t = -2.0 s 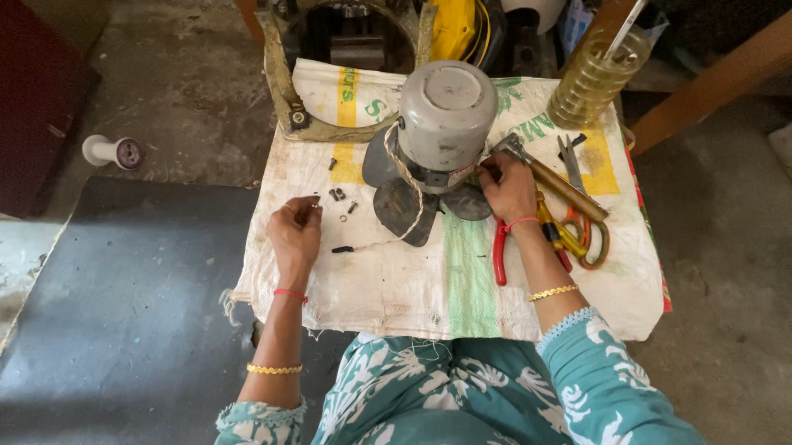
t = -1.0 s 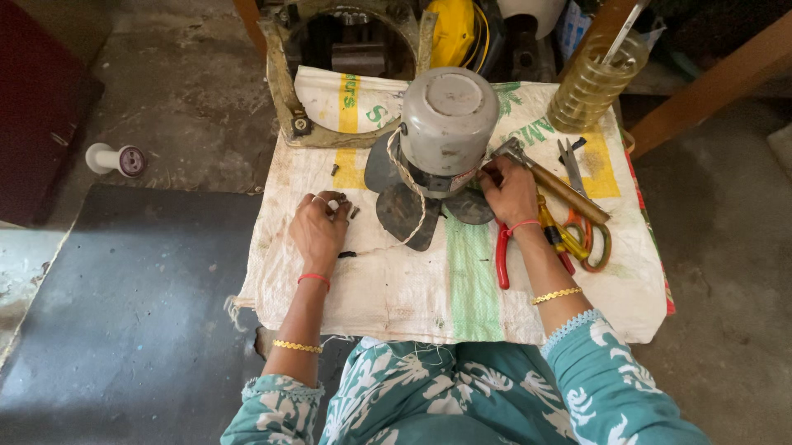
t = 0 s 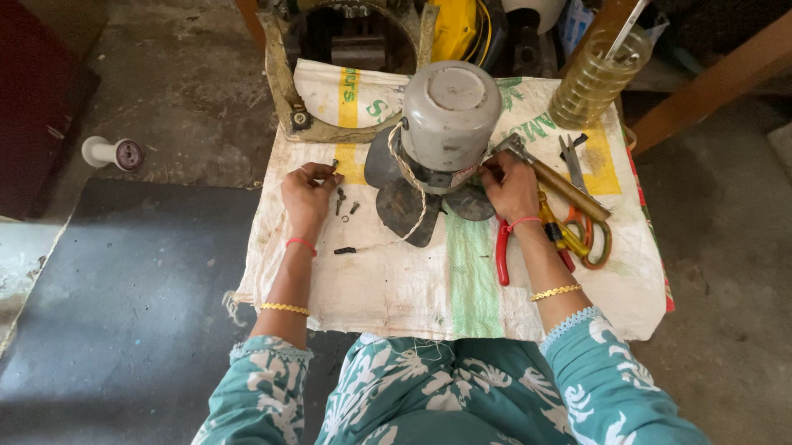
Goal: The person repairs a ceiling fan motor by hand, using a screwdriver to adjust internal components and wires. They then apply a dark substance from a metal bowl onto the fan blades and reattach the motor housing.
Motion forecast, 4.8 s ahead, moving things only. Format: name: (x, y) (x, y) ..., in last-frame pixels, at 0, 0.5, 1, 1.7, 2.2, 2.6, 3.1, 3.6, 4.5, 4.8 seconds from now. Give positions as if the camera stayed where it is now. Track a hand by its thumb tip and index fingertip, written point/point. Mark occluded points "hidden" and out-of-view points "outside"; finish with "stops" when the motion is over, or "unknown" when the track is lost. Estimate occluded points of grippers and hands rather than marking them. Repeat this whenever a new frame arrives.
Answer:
short dark bolt: (340, 193) (340, 193) (345, 193) (348, 187) (313, 181) (323, 182) (332, 179) stops
short dark bolt: (354, 208) (354, 208) (354, 208) (354, 208) (354, 208) (354, 208) (354, 208) (352, 197) (346, 188) (346, 188)
left hand: (336, 177)/(330, 171) (335, 197)/(315, 184) (340, 197)/(340, 192) (346, 195)/(347, 187) (309, 187)/(301, 169) (323, 183)/(321, 179) (340, 182)/(336, 174) (349, 197)/(349, 194) (350, 220)/(333, 208) (344, 213)/(336, 210)

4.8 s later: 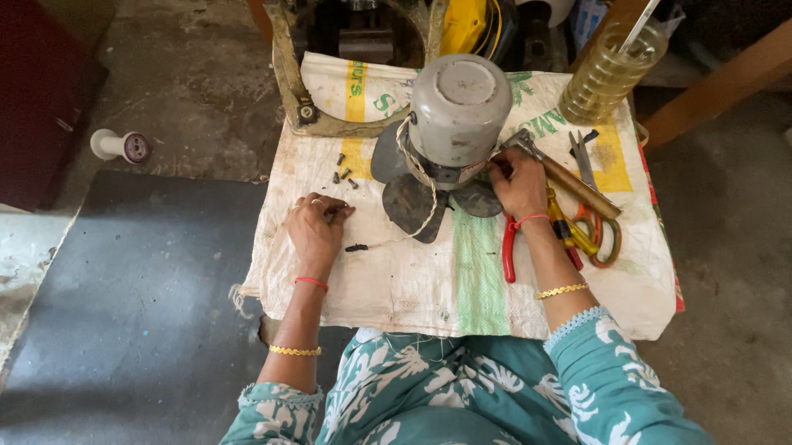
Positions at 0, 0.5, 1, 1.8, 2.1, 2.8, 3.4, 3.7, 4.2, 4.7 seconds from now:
thin dark screw: (343, 210) (364, 208) (369, 199) (331, 187) (384, 190) (450, 199) (505, 169) stops
left hand: (350, 208)/(341, 205) (363, 205)/(362, 207) (370, 199)/(369, 203) (329, 188)/(319, 178) (388, 200)/(379, 184) (449, 229)/(433, 178) (514, 136)/(506, 79) (525, 120)/(474, 74) (515, 93)/(506, 44) (514, 83)/(464, 77)
right hand: (490, 165)/(494, 162) (490, 166)/(495, 162) (491, 164)/(495, 160) (491, 164)/(495, 161) (498, 159)/(504, 148) (467, 210)/(462, 206) (511, 182)/(510, 181) stops

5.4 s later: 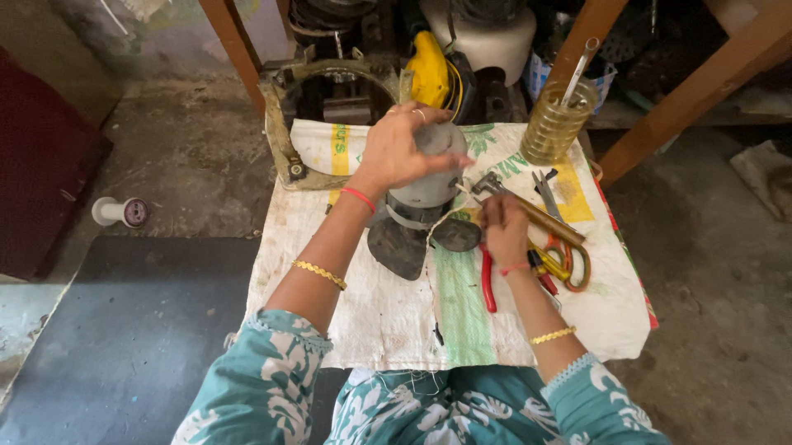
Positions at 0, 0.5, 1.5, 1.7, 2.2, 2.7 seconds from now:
thin dark screw: hidden hidden hidden (485, 13) (418, 152) (365, 263)
left hand: (459, 160)/(437, 115) (431, 196)/(392, 104) (430, 191)/(408, 123) (434, 195)/(412, 127) (434, 199)/(410, 127) (396, 140)/(409, 112)
right hand: (491, 196)/(487, 204) (464, 149)/(454, 140) (504, 99)/(485, 116) (505, 10)/(492, 36) (455, 39)/(444, 64) (372, 258)/(370, 257)

